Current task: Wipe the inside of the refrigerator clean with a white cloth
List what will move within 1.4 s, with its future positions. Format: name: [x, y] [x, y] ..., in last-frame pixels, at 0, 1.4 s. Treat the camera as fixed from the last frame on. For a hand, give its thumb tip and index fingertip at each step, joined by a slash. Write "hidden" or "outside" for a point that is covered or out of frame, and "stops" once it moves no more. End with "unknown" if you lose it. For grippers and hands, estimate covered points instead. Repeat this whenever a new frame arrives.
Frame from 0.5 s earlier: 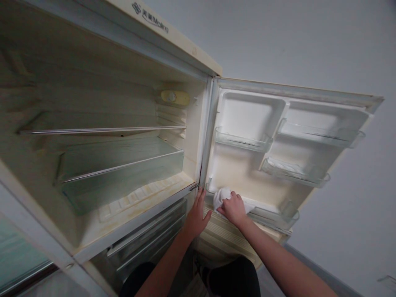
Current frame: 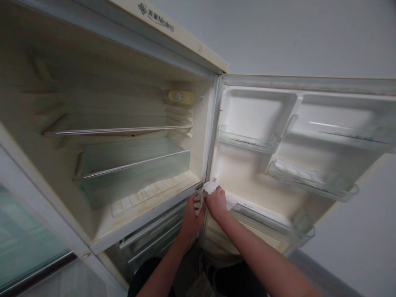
white cloth: [210, 190] [268, 206]
white refrigerator door with shelves: [290, 157] [279, 148]
left hand: [203, 206]/[198, 194] [230, 207]/[228, 193]
right hand: [208, 196]/[209, 192] [275, 209]/[271, 202]

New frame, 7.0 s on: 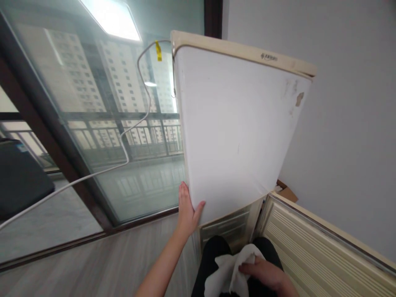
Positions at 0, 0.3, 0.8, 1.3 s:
white cloth: [230, 271] [235, 268] [240, 249] [261, 253]
white refrigerator door with shelves: [236, 132] [234, 132] [228, 122] [227, 119]
left hand: [202, 202]/[185, 186] [200, 195]/[182, 181] [205, 197]/[185, 187] [251, 249]/[253, 245]
right hand: [240, 269]/[234, 269] [245, 266]/[238, 267] [251, 245]/[242, 249] unknown

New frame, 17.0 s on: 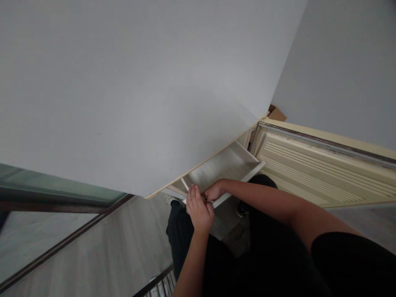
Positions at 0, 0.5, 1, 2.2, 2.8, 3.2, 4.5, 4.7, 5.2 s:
white cloth: hidden hidden [229, 148] [239, 151] [247, 167] [210, 197] [197, 194] [196, 193] [197, 197]
left hand: [206, 202]/[197, 186] [205, 202]/[199, 186] [205, 202]/[201, 187] [204, 201]/[205, 191] stops

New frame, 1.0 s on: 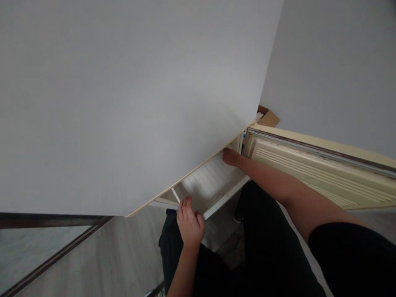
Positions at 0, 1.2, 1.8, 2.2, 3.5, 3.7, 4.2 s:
white cloth: [222, 154] [233, 157] [240, 174] [202, 208] [190, 203] [188, 203] [189, 207]
right hand: [226, 160]/[223, 161] [235, 161]/[237, 157] [247, 189]/[238, 177] [204, 230]/[199, 213] [243, 209]/[238, 192] [241, 200]/[240, 183] [237, 200]/[235, 181]

